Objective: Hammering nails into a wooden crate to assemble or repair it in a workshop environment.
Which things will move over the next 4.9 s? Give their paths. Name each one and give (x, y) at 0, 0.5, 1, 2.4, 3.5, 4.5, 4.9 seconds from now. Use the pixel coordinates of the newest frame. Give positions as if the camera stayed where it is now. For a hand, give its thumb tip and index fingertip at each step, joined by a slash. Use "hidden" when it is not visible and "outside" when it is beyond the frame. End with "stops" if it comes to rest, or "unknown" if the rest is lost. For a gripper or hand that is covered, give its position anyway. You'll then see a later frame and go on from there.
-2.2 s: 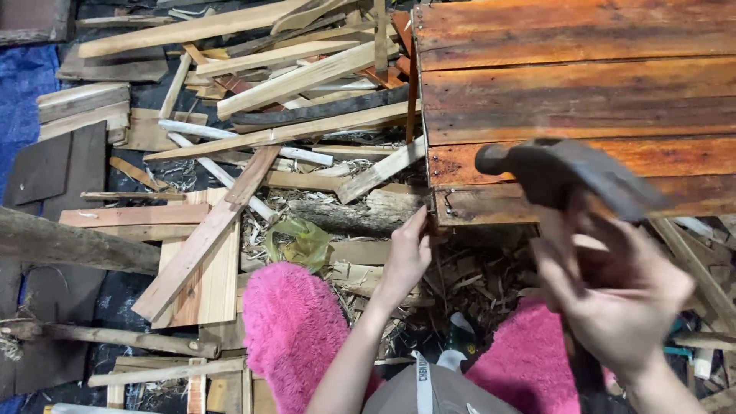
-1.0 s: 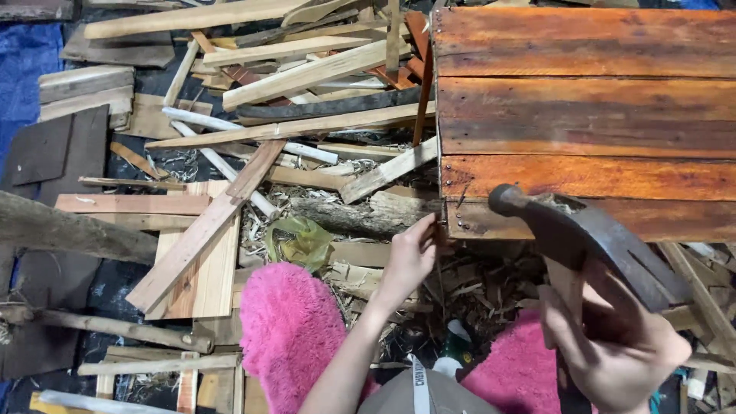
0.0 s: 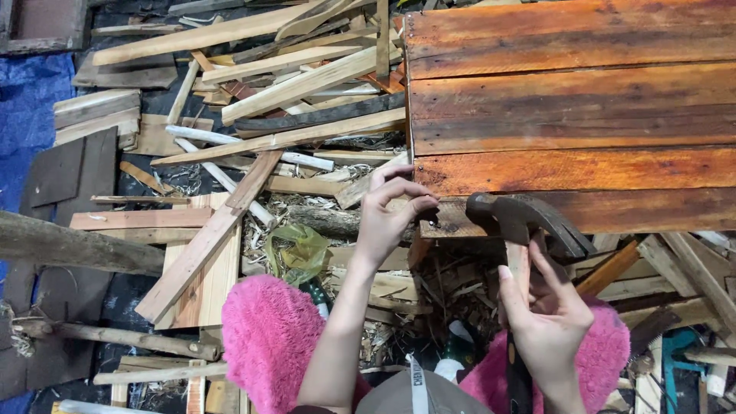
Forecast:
claw hammer: (516, 239) (485, 242) (486, 216) (462, 216) (485, 222) (500, 221) (482, 234)
left hand: (435, 204)/(432, 197) (433, 210)/(428, 203) (434, 207)/(424, 207) (429, 208)/(423, 207) (435, 207)/(424, 210) (439, 215)/(415, 185) (420, 242)/(409, 195)
right hand: (508, 280)/(532, 249) (486, 293)/(494, 252) (486, 269)/(492, 225) (475, 264)/(472, 221) (484, 271)/(489, 222) (500, 273)/(509, 232) (492, 285)/(500, 242)

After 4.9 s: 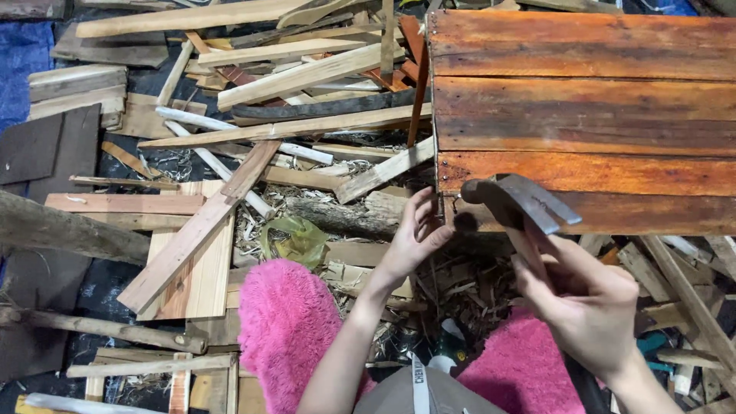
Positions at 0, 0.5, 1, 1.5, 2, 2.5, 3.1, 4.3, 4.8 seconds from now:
claw hammer: (515, 225) (515, 224) (517, 215) (529, 216) (504, 215) (520, 227) (545, 218) (514, 254) (538, 237)
left hand: (447, 232)/(428, 188) (452, 225)/(448, 189) (455, 226)/(453, 189) (455, 227)/(451, 186) (452, 229)/(451, 188) (451, 228)/(450, 187) (451, 230)/(443, 192) (463, 207)/(456, 203) (469, 205)/(458, 204)
right hand: (523, 274)/(533, 234) (524, 272)/(538, 229) (527, 265)/(535, 216) (536, 264)/(549, 218) (516, 262)/(521, 214) (523, 280)/(540, 245) (543, 251)/(564, 219) (496, 262)/(513, 247) (520, 261)/(542, 221)

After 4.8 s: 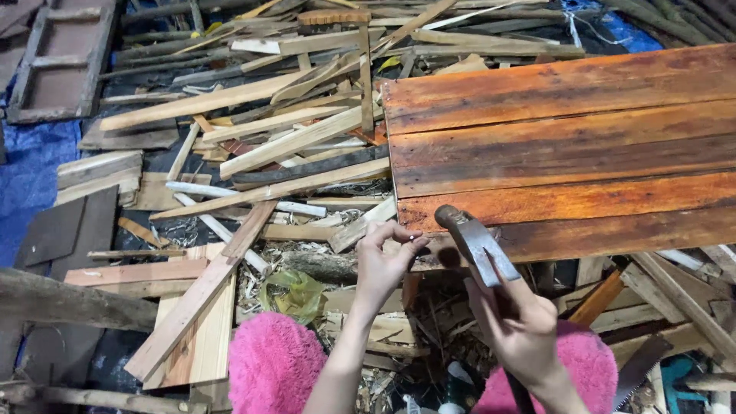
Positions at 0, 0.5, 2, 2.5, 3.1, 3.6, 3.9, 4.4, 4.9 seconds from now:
claw hammer: (483, 267) (446, 254) (451, 256) (436, 250) (454, 247) (447, 245) (443, 246) (444, 247) (453, 248)
left hand: (424, 242)/(416, 241) (417, 241)/(412, 240) (425, 234)/(408, 224) (414, 240)/(410, 241) (421, 236)/(410, 247) (419, 237)/(411, 246) (419, 237)/(410, 245) (419, 235)/(410, 246) (422, 236)/(411, 226)
right hand: (472, 291)/(484, 252) (453, 295)/(447, 253) (456, 295)/(456, 254) (445, 288)/(443, 248) (454, 286)/(458, 245) (454, 288)/(453, 247) (449, 284)/(444, 247) (452, 288)/(449, 250) (456, 290)/(457, 256)

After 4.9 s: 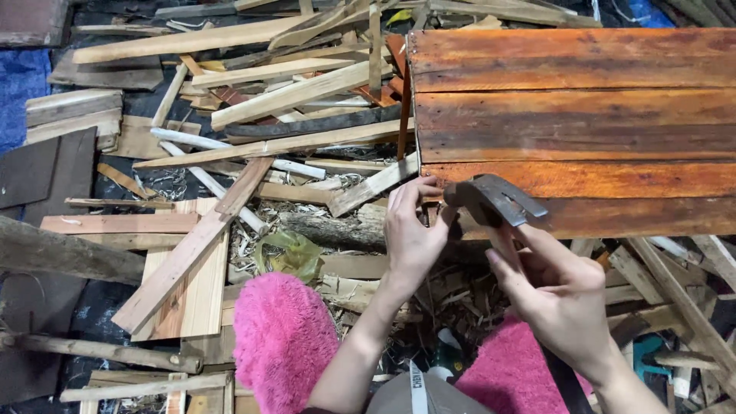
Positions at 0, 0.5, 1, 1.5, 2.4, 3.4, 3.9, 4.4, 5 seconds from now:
claw hammer: (497, 223) (481, 227) (485, 222) (493, 219) (499, 218) (525, 215) (506, 222) (502, 200) (500, 207)
left hand: (450, 209)/(440, 198) (441, 214)/(452, 186) (453, 210)/(464, 194) (457, 207)/(463, 202) (446, 214)/(461, 194) (462, 219)/(448, 172) (423, 260)/(435, 229) stops
right hand: (497, 267)/(501, 231) (488, 268)/(489, 229) (493, 265)/(487, 230) (497, 261)/(494, 222) (502, 268)/(499, 224) (528, 251)/(537, 203) (519, 262)/(517, 214) (516, 239)/(510, 189) (519, 248)/(525, 201)

